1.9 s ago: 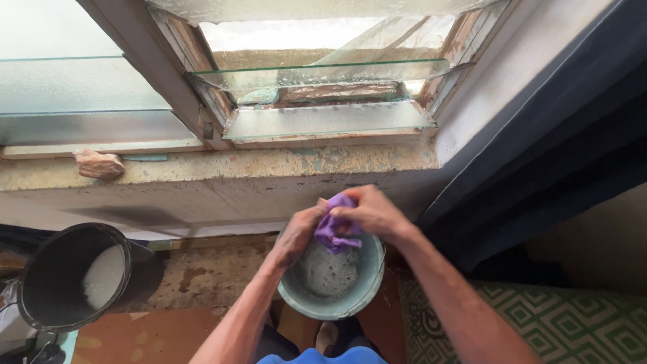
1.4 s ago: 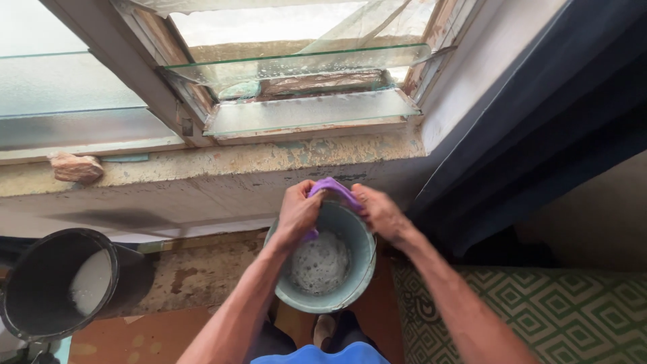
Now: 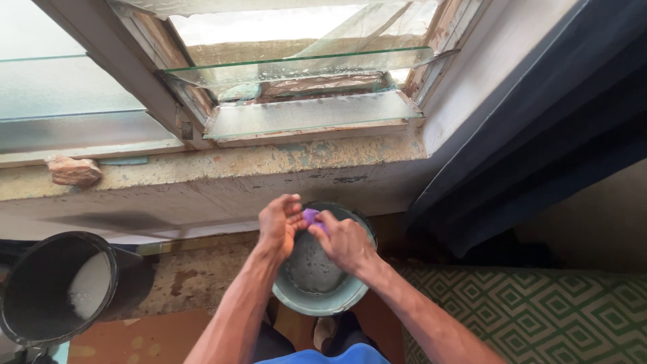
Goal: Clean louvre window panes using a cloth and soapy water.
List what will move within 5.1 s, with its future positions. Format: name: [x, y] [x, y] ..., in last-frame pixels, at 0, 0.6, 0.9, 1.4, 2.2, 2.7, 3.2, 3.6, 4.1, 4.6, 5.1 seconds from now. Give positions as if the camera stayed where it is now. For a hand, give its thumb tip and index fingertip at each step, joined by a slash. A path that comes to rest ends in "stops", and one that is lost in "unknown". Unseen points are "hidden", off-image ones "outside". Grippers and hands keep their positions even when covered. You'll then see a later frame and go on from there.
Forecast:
purple cloth: [313, 218] [314, 226] [317, 236] [328, 236] [320, 240] [323, 236] [331, 247] [322, 247] [313, 239] [311, 222] [311, 216]
left hand: [295, 201]/[296, 200] [313, 218]/[318, 214] [309, 222]/[314, 223] [322, 234]/[329, 219] [314, 230]/[312, 243] [315, 242]/[313, 222] [319, 245]/[325, 227] [318, 234]/[313, 235] [316, 245]/[315, 247] [304, 233]/[302, 235] [297, 216]/[299, 213]
right hand: [310, 232]/[320, 224] [327, 218]/[328, 234] [311, 243]/[317, 227] [329, 221]/[330, 242] [314, 239]/[320, 235] [330, 230]/[332, 243] [320, 236]/[339, 244] [328, 250]/[332, 252] [312, 230]/[320, 230] [315, 234]/[314, 213] [323, 214]/[318, 190]

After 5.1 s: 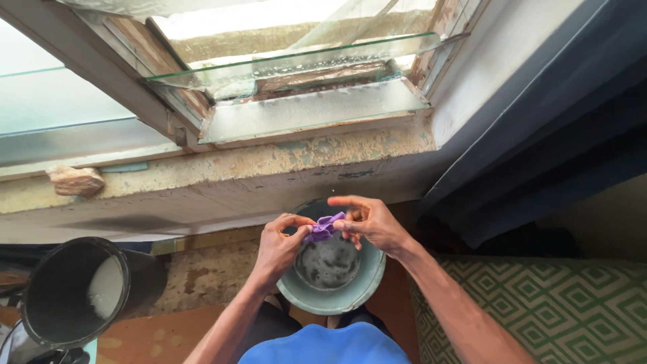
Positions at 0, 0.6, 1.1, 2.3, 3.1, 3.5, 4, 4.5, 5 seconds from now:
purple cloth: [323, 227] [320, 229] [312, 216] [324, 214] [319, 232] [300, 198] outside hidden hidden
left hand: [309, 228]/[311, 224] [310, 206]/[311, 204] [305, 201]/[307, 196] [300, 203]/[293, 206] [292, 229]/[299, 216] [269, 174]/[272, 172] outside unknown
right hand: [336, 226]/[330, 201] [351, 212]/[352, 226] [336, 210]/[325, 220] [347, 202]/[342, 195] [346, 248]/[336, 231] [340, 194]/[336, 203] outside unknown

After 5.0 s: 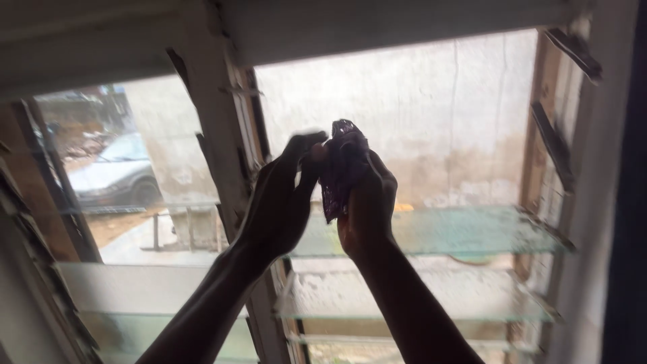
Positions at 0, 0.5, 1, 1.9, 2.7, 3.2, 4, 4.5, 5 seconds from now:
purple cloth: [342, 167] [248, 123] [257, 123] [235, 106] [260, 146] [244, 168] [254, 212] [272, 188] [250, 196]
metal louvre clip: hidden hidden hidden [229, 195] [229, 195] hidden hidden [240, 197] [244, 190]
left hand: [324, 153]/[323, 134] [226, 132]/[225, 109] [229, 131]/[232, 109] [223, 131]/[221, 117] [224, 117]/[222, 106] [224, 109]/[221, 102] [246, 215]/[236, 198] [248, 210]/[244, 198] [240, 210]/[243, 200]
right hand: [352, 148]/[339, 140] [225, 131]/[227, 135] [238, 153]/[245, 128] [244, 126]/[240, 116] [249, 123]/[248, 123] [236, 199]/[248, 184] [258, 207]/[251, 199] [266, 179]/[269, 163] [243, 193]/[247, 192]

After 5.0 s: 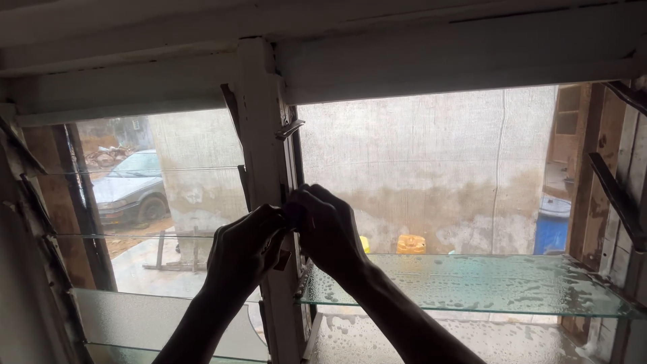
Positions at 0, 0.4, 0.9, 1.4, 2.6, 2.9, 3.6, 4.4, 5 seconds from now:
purple cloth: [295, 214] [305, 221] [302, 204] [300, 220] [301, 209] [293, 234] [310, 225] [476, 231] outside
metal louvre clip: [299, 210] [304, 204] [310, 196] [296, 198] [290, 196] [296, 210] [311, 212] [328, 214] [328, 214]
left hand: [283, 229]/[287, 218] [288, 221]/[287, 212] [297, 187]/[298, 181] [294, 180]/[293, 182] [289, 183]/[288, 181] [286, 193]/[289, 191] [305, 215]/[303, 210] [480, 211]/[475, 207] outside
right hand: [288, 210]/[292, 210] [301, 218]/[303, 219] [296, 208]/[297, 206] [291, 227]/[300, 236] [282, 213]/[287, 214] [286, 230]/[287, 230] [311, 212]/[312, 200] [479, 207]/[473, 208] outside

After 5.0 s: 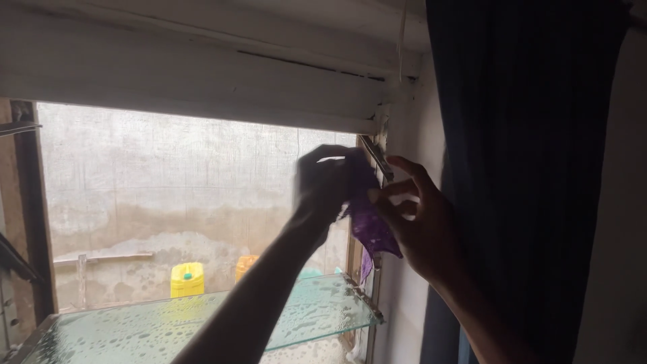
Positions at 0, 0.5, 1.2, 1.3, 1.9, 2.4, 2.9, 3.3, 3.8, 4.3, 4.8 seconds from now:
purple cloth: [366, 207] [363, 161] [352, 161] [354, 162] [373, 171] [371, 177] [359, 192] [353, 218] [365, 242] [352, 260] [364, 244]
metal louvre clip: [376, 157] hidden hidden hidden hidden [386, 140] [374, 154] [380, 156] stops
metal louvre clip: [350, 233] [350, 233] [350, 233] [350, 233] [350, 233] [350, 233] [350, 233] [352, 225] [354, 216] [360, 224] [366, 232]
left hand: [359, 164]/[359, 154] [353, 162]/[364, 173] [336, 183]/[342, 182] [340, 181]/[348, 180] [366, 174]/[371, 161] [359, 177]/[364, 170] [332, 196]/[344, 186] [325, 206]/[335, 197] [325, 224]/[336, 216] [347, 252]/[353, 255] [360, 235]/[363, 236]
right hand: [380, 200]/[389, 170] [358, 172]/[364, 149] [371, 152]/[377, 145] [367, 146]/[374, 146] [374, 161]/[385, 145] [358, 217]/[363, 177] [356, 222]/[348, 189] [359, 248]/[355, 227] [372, 270]/[377, 260] [367, 268]/[369, 246] [379, 259]/[383, 249]

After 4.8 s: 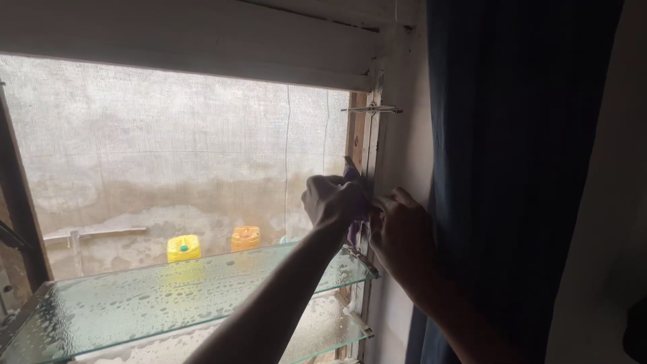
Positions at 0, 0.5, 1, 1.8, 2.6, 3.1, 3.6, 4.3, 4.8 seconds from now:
purple cloth: [356, 200] [362, 195] [375, 188] [368, 151] [347, 230] [364, 223] [350, 240] [344, 233] [348, 227]
metal louvre clip: [358, 187] [367, 175] [366, 182] [365, 193] [365, 177] [366, 179] [370, 174] [364, 190] [364, 190]
left hand: [352, 191]/[355, 192] [364, 191]/[367, 198] [378, 176]/[394, 200] [359, 157]/[357, 151] [344, 188]/[356, 181] [364, 182]/[360, 165] [371, 166]/[369, 163] [314, 213]/[320, 208] [321, 221]/[325, 218]
right hand: [371, 214]/[375, 205] [364, 217]/[376, 211] [377, 213]/[391, 184] [366, 166]/[368, 155] [362, 224]/[365, 212] [371, 231]/[373, 219] [351, 246]/[363, 250] [355, 238]/[369, 245] [358, 230]/[362, 224]

